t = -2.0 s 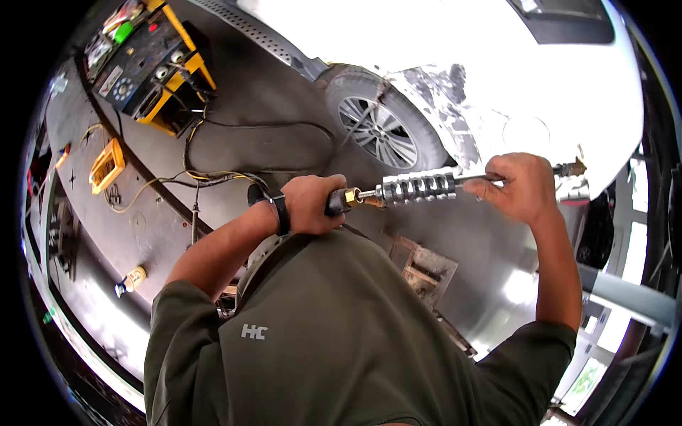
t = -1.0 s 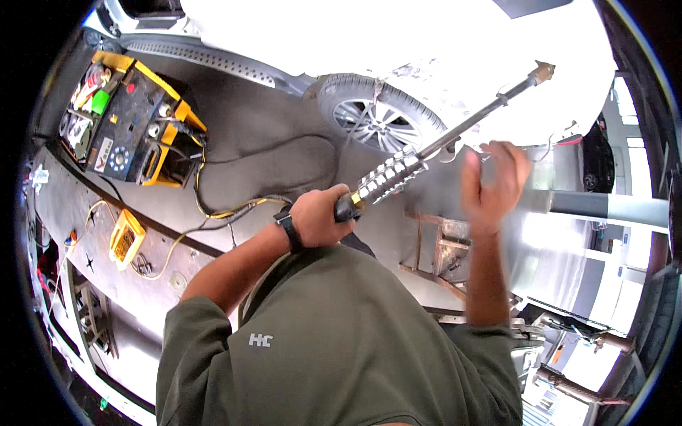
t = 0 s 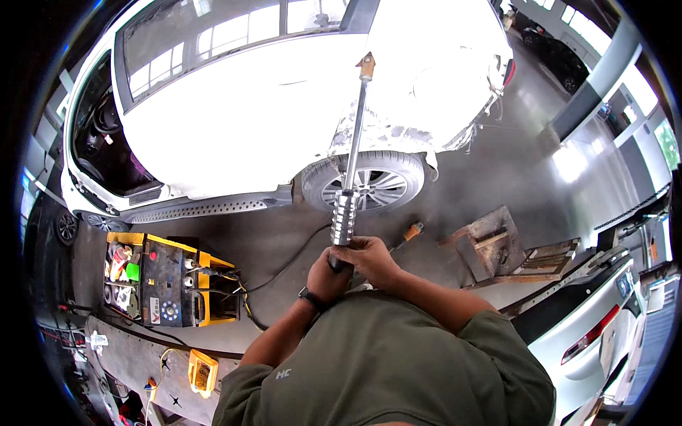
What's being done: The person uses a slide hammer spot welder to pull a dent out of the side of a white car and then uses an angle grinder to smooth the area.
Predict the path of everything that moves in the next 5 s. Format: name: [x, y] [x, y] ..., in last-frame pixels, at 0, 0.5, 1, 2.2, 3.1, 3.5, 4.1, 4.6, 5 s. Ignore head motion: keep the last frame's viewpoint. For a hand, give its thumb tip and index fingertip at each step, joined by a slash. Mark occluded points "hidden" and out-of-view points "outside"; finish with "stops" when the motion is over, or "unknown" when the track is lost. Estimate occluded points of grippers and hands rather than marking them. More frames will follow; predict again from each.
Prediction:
chrome slide hammer spot welder: [352, 170] [344, 177] [346, 181] [336, 193] [323, 185] [366, 192] [358, 232] [345, 230] [343, 230]
left hand: [350, 270]/[345, 257] [344, 274]/[343, 262] [344, 287]/[341, 272] [335, 287]/[331, 269] [331, 277]/[319, 257] [342, 272]/[329, 254] [353, 313]/[369, 319] [354, 310]/[363, 314] [347, 310]/[362, 314]
right hand: [336, 253]/[332, 250] [332, 261]/[323, 257] [393, 101]/[353, 114] [354, 150]/[332, 145] [315, 267]/[310, 266] [344, 237]/[335, 222] [342, 210]/[342, 229] [335, 204]/[336, 222] [334, 202]/[334, 220]

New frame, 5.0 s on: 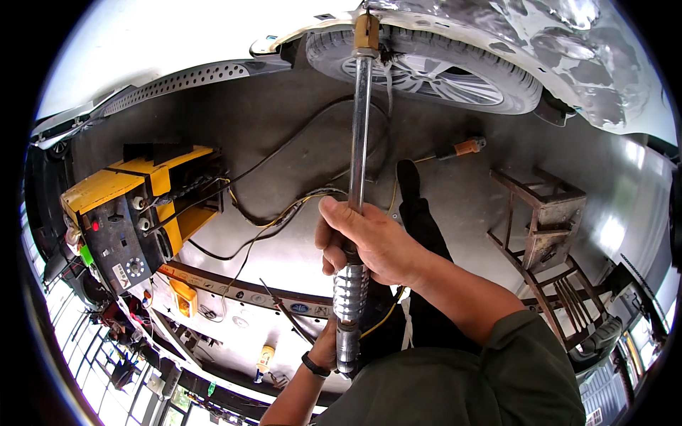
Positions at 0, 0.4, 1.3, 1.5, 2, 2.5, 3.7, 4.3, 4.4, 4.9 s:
chrome slide hammer spot welder: [356, 192] [355, 193] [347, 200] [348, 201] [342, 204] [299, 220] [310, 316] [243, 187] [254, 191] [266, 189]
rusty ground clamp with cable: hidden hidden hidden hidden hidden hidden hidden [468, 129] [453, 132] [435, 152]
left hand: [334, 314]/[353, 319] [342, 324]/[353, 324] [327, 346]/[334, 338] [330, 349]/[334, 338] [319, 326]/[333, 324] [317, 318]/[326, 309] [313, 297]/[317, 292] [323, 316]/[328, 303] [319, 308]/[329, 308] [317, 300]/[332, 302]
right hand: [333, 197]/[326, 246] [331, 195]/[324, 245] [317, 211]/[310, 255] [318, 212]/[309, 257] [312, 218]/[296, 227] [399, 216]/[397, 221] [373, 198]/[371, 197] [450, 132]/[458, 131] [449, 153]/[457, 150] [430, 163]/[434, 151]

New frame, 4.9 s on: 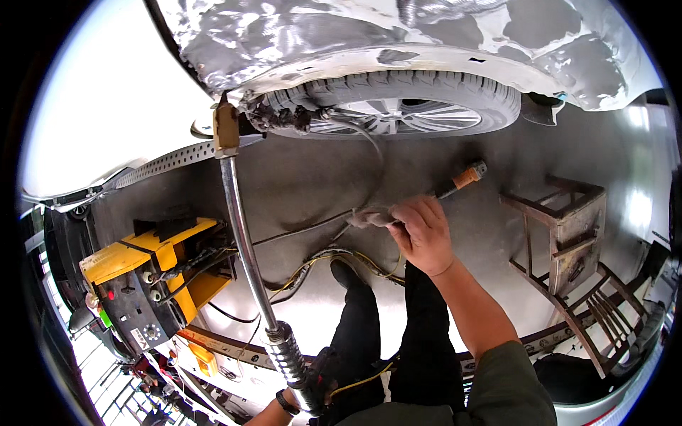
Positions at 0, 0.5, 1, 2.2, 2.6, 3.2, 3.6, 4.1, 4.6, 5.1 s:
chrome slide hammer spot welder: [250, 266] [250, 266] [262, 269] [307, 270] [337, 302] [325, 260] [320, 260] [317, 261] [289, 266] [313, 304]
rusty ground clamp with cable: [378, 218] [400, 99] [392, 91] [370, 97] stops
left hand: [311, 368]/[330, 369] [313, 373]/[335, 372] [319, 380]/[338, 381] [323, 380]/[342, 382] [327, 393]/[341, 392] [333, 386]/[342, 377] [325, 383]/[338, 374] [315, 381]/[332, 374] [293, 384]/[314, 391] [307, 398]/[323, 406]
right hand: [394, 222]/[393, 210] [390, 112]/[400, 96] [382, 104]/[391, 93] [229, 266]/[232, 270] [277, 358]/[275, 357] [254, 341]/[254, 341] [253, 339]/[255, 342] [247, 340]/[247, 343] [217, 327]/[222, 322] [243, 360]/[246, 361]

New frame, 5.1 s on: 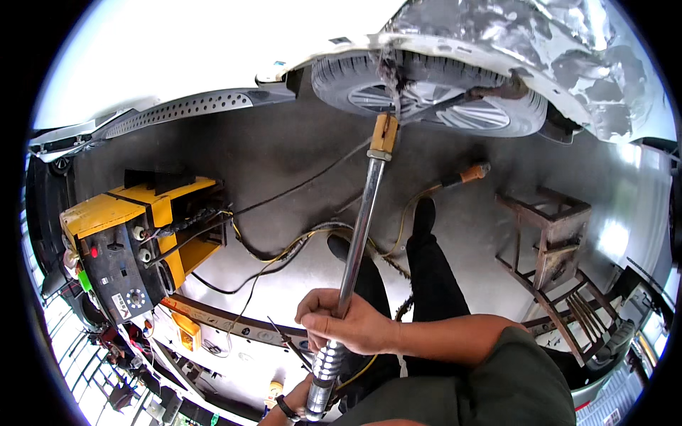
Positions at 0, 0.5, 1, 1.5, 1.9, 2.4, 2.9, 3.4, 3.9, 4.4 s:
chrome slide hammer spot welder: [352, 266] [360, 218] [358, 219] [348, 223] [347, 226] [351, 267] [353, 217] [348, 216] [349, 219] [346, 226]
left hand: [320, 371]/[336, 379] [334, 355]/[342, 343] [337, 363]/[340, 344] [317, 358]/[332, 355] [312, 361]/[324, 351] [305, 363]/[316, 359] [316, 350]/[328, 341] [317, 356]/[328, 348] [323, 359]/[328, 346] [314, 363]/[323, 351]
right hand: [304, 322]/[301, 325] [314, 283]/[307, 286] [314, 280]/[306, 284] [312, 225]/[292, 227] [307, 284]/[289, 276] [298, 323]/[289, 322] [301, 279]/[294, 279] [300, 274]/[292, 279] [303, 274]/[294, 280] [336, 133]/[309, 143]

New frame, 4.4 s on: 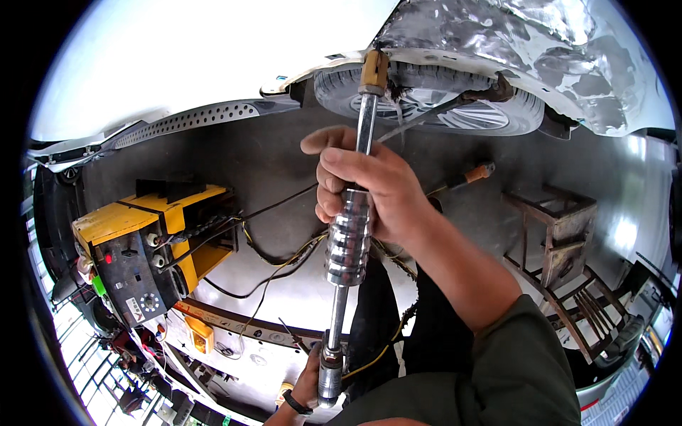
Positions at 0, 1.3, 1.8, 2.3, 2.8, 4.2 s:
left hand: [323, 361]/[332, 350] [318, 347]/[336, 347] [318, 346]/[335, 345] [304, 350]/[321, 350] [314, 346]/[324, 337] [321, 347]/[330, 339]
right hand: [334, 147]/[311, 156] [310, 279]/[306, 286] [301, 271]/[294, 277] [303, 292]/[294, 289] [305, 281]/[303, 281] [332, 226]/[314, 215]

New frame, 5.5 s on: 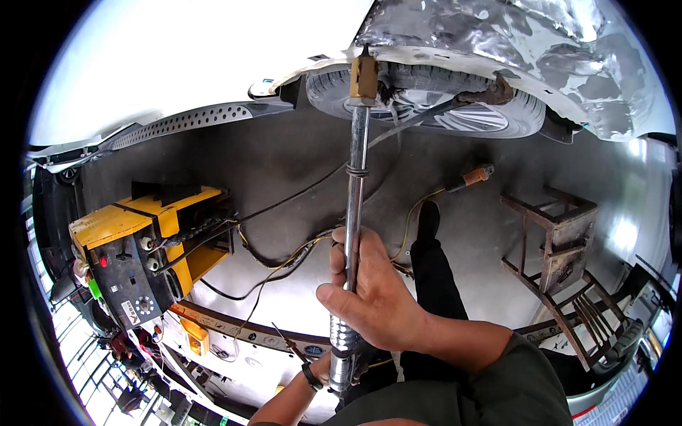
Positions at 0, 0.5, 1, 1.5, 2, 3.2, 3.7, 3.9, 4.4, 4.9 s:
chrome slide hammer spot welder: [353, 218] [363, 220] [352, 218] [363, 214] [355, 204] [366, 207] stops
left hand: [345, 351]/[365, 352] [336, 335]/[350, 334] [340, 347]/[352, 353] [343, 346]/[359, 345] [337, 330]/[349, 326] [361, 325]/[371, 326] [359, 327]/[374, 332] [351, 323]/[372, 329] [351, 318]/[359, 317] [360, 331]/[375, 329]
right hand: [326, 292]/[338, 243] [334, 285]/[342, 248] [324, 282]/[324, 255] [333, 283]/[328, 269] [330, 288]/[337, 264] [345, 281]/[358, 274] [344, 278]/[354, 280] [338, 251]/[351, 256] [344, 269]/[343, 263] [343, 287]/[354, 279]

